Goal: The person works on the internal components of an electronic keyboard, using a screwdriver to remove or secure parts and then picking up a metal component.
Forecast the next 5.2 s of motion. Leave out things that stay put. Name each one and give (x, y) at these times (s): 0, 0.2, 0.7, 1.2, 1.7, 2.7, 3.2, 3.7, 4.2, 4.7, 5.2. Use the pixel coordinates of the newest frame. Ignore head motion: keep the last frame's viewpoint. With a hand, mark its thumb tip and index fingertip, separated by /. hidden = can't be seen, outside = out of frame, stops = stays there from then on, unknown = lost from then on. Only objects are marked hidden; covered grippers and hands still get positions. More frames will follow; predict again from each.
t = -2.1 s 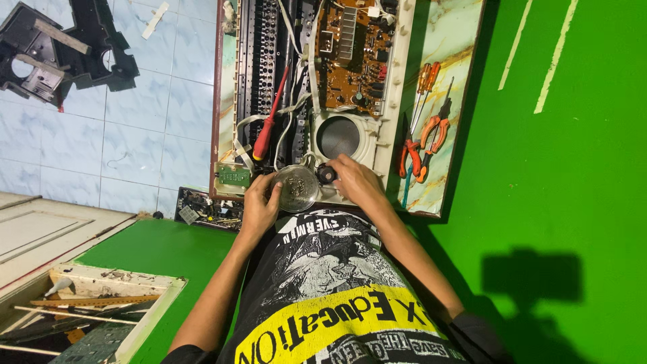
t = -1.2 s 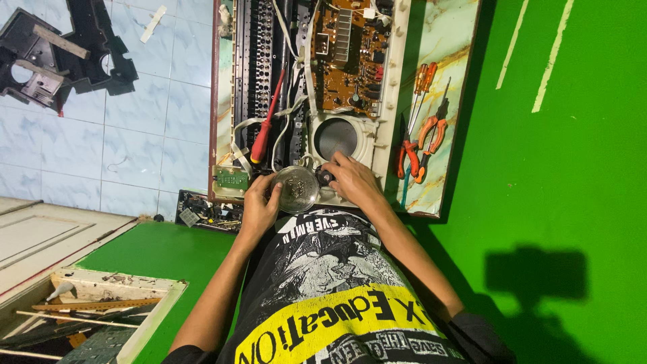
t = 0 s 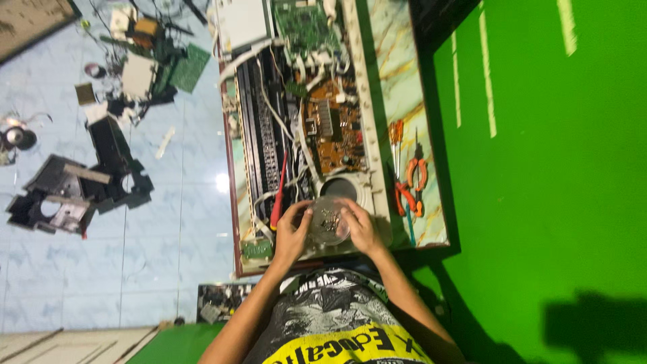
clear round dish of screws: (328, 220) (328, 218) (295, 230) (213, 252) (95, 261) (12, 269) outside outside (11, 56) (142, 38) (205, 111)
left hand: (311, 210)/(311, 203) (309, 211)/(310, 205) (274, 232)/(273, 224) (190, 260)/(191, 252) (73, 272)/(78, 263) outside outside outside outside (123, 14)/(134, 16) (204, 86)/(215, 91)
right hand: (343, 210)/(334, 202) (345, 209)/(338, 199) (310, 223)/(302, 214) (225, 240)/(214, 232) (105, 251)/(97, 242) (23, 253)/(18, 245) outside outside (27, 49)/(26, 39) (157, 51)/(166, 51) (205, 127)/(218, 124)

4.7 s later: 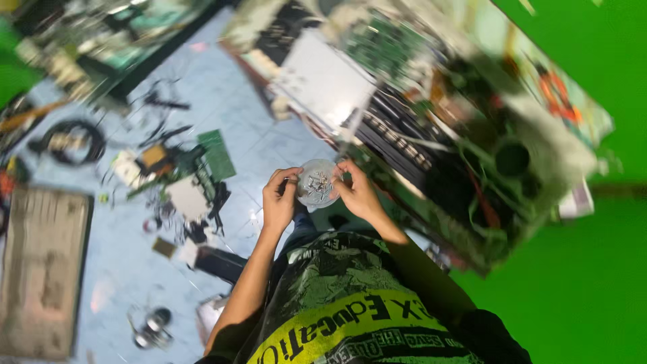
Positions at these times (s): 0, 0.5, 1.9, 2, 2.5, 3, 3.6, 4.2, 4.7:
clear round dish of screws: (317, 182) (403, 190) (447, 162) stops
left hand: (294, 179)/(300, 172) (390, 173)/(396, 168) (436, 152)/(441, 143) (436, 151)/(440, 143) (436, 152)/(442, 141) (442, 154)/(447, 148) stops
right hand: (332, 181)/(335, 173) (414, 201)/(417, 189) (451, 178)/(462, 166) (452, 177)/(462, 166) (459, 174)/(473, 162) (456, 170)/(458, 167) (444, 172)/(447, 173) (443, 167)/(443, 165) (454, 175)/(452, 175)

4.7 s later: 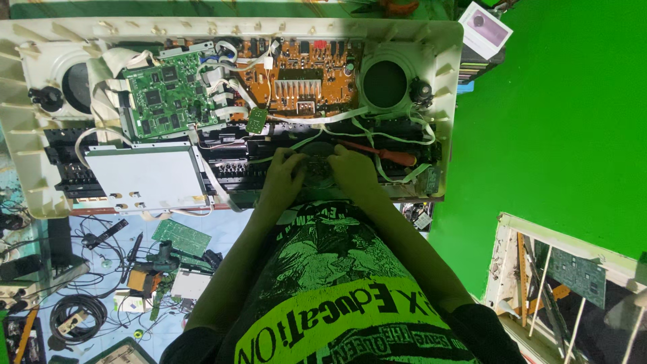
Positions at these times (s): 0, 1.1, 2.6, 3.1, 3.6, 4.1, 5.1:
left hand: (304, 167)/(305, 155) (305, 168)/(307, 156) (304, 167)/(306, 155) (306, 159)/(308, 145) (307, 149)/(309, 137) (306, 147)/(307, 135) (305, 154)/(306, 140)
right hand: (335, 165)/(335, 166) (325, 165)/(326, 160) (319, 169)/(319, 165) (321, 170)/(318, 160) (322, 166)/(321, 160) (319, 165)/(319, 157) (324, 163)/(324, 160)

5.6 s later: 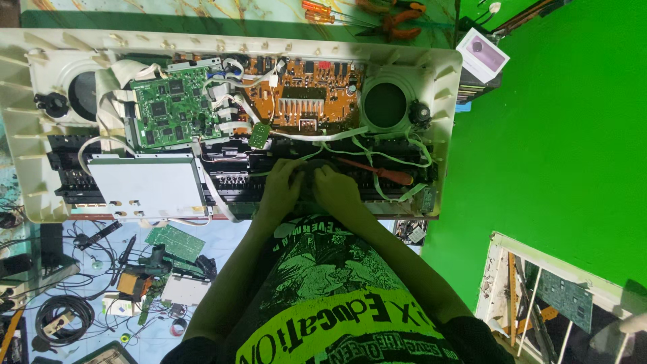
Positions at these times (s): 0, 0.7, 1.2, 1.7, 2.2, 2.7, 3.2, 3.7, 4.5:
left hand: (301, 173)/(303, 161) (300, 177)/(300, 164) (301, 181)/(301, 168) (311, 187)/(313, 181) (324, 189)/(323, 183) (329, 189)/(329, 183) (343, 193)/(342, 186) (347, 198)/(349, 189) (346, 181)/(350, 173)
right hand: (316, 183)/(321, 180) (317, 186)/(320, 181) (316, 186)/(323, 186) (319, 187)/(319, 184) (326, 188)/(330, 189) (336, 194)/(335, 186) (345, 191)/(345, 191) (357, 195)/(355, 192) (355, 176)/(350, 172)

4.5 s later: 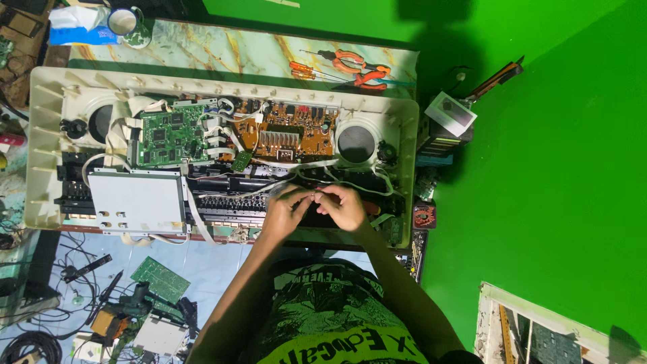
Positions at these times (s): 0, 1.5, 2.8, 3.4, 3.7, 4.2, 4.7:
left hand: (309, 199)/(312, 192) (297, 152)/(301, 142) (295, 147)/(302, 129) (297, 142)/(301, 130) (307, 143)/(311, 134) (313, 145)/(317, 137) (321, 135)/(324, 129)
right hand: (321, 199)/(317, 196) (309, 152)/(312, 146) (311, 151)/(313, 144) (314, 151)/(315, 145) (324, 148)/(327, 145) (338, 151)/(341, 149) (336, 143)/(340, 142)

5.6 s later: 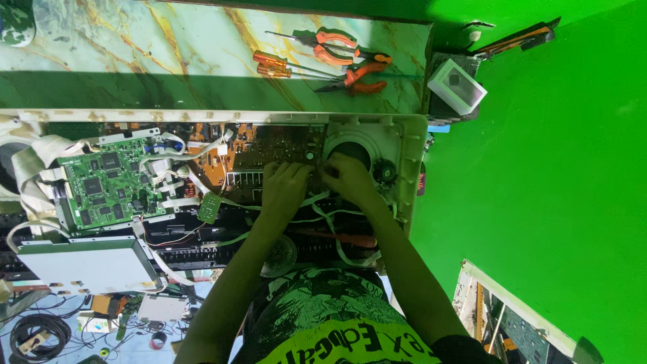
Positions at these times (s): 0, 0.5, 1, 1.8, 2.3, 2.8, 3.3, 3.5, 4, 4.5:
red-handled screwdriver: (345, 239) (345, 239) (345, 239) (345, 239) (345, 239) (345, 239) (345, 239) (345, 239) (335, 240) (332, 243)
left hand: (305, 176)/(309, 167) (306, 176)/(309, 167) (306, 175)/(310, 166) (305, 177)/(309, 167) (304, 176)/(309, 168) (309, 186)/(312, 178) (323, 247)/(328, 235) (331, 254)/(333, 244) (338, 264)/(339, 250) (331, 256)/(336, 243)
right hand: (323, 175)/(324, 169) (320, 179)/(327, 170) (320, 176)/(322, 167) (319, 171)/(327, 169) (321, 174)/(328, 173) (327, 187)/(332, 183) (333, 243)/(332, 236) (341, 251)/(342, 243) (344, 253)/(351, 244) (341, 265)/(340, 250)

